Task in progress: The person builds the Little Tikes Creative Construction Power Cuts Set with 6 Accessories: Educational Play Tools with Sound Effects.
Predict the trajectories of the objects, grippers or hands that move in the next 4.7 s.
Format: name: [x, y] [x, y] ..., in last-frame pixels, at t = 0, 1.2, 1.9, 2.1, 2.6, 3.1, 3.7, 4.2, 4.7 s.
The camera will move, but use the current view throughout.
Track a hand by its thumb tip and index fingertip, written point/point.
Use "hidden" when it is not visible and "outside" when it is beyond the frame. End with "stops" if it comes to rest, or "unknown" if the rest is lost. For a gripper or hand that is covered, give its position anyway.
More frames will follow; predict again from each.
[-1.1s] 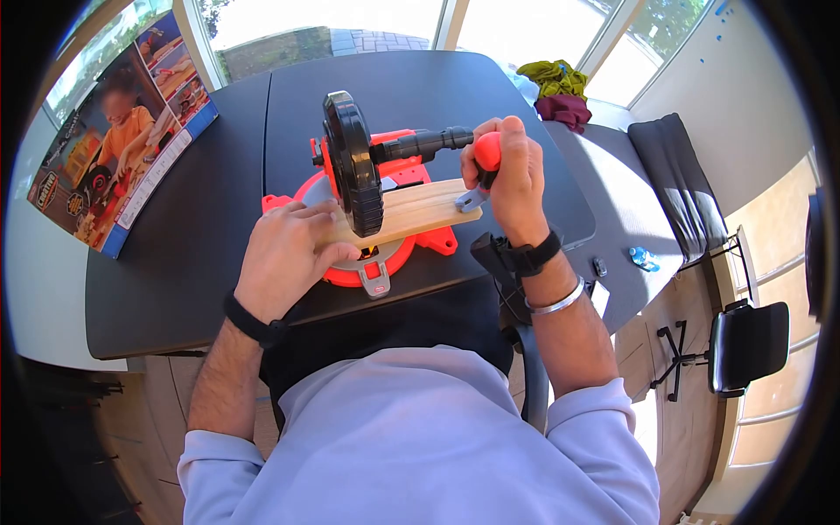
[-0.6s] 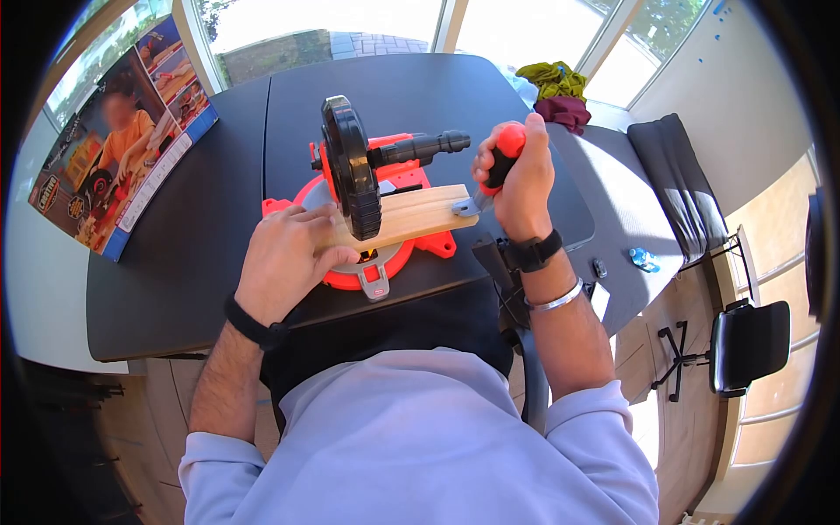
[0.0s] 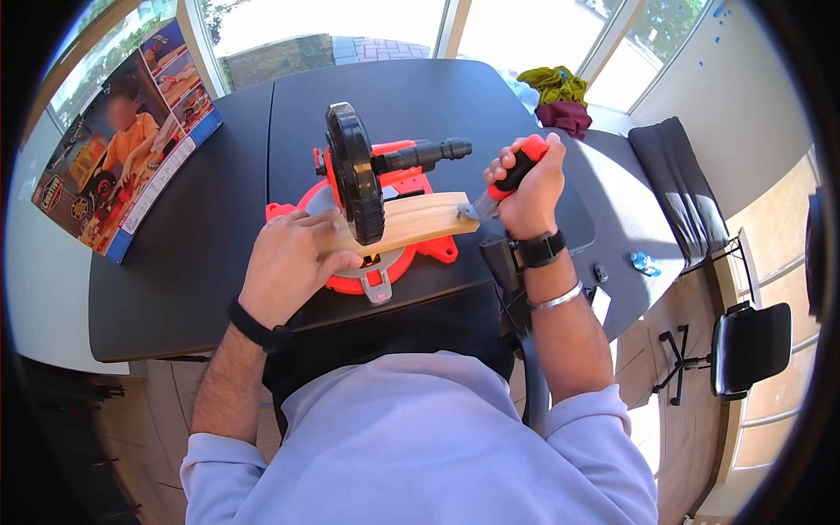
red and black toy hammer: [507, 179] [483, 175] [494, 187] stops
left hand: [354, 257]/[338, 224] [354, 261]/[338, 215] [354, 260]/[328, 228] [349, 259]/[324, 226] [336, 301]/[319, 262] [361, 377]/[351, 355] [376, 368]/[364, 354] stops
right hand: [554, 131]/[518, 146] [477, 168]/[483, 146] [490, 218]/[484, 194] [484, 213]/[483, 204] [524, 236]/[529, 230] [467, 291]/[472, 286] [441, 292]/[447, 286] [441, 291]/[446, 285] [536, 238]/[550, 221]

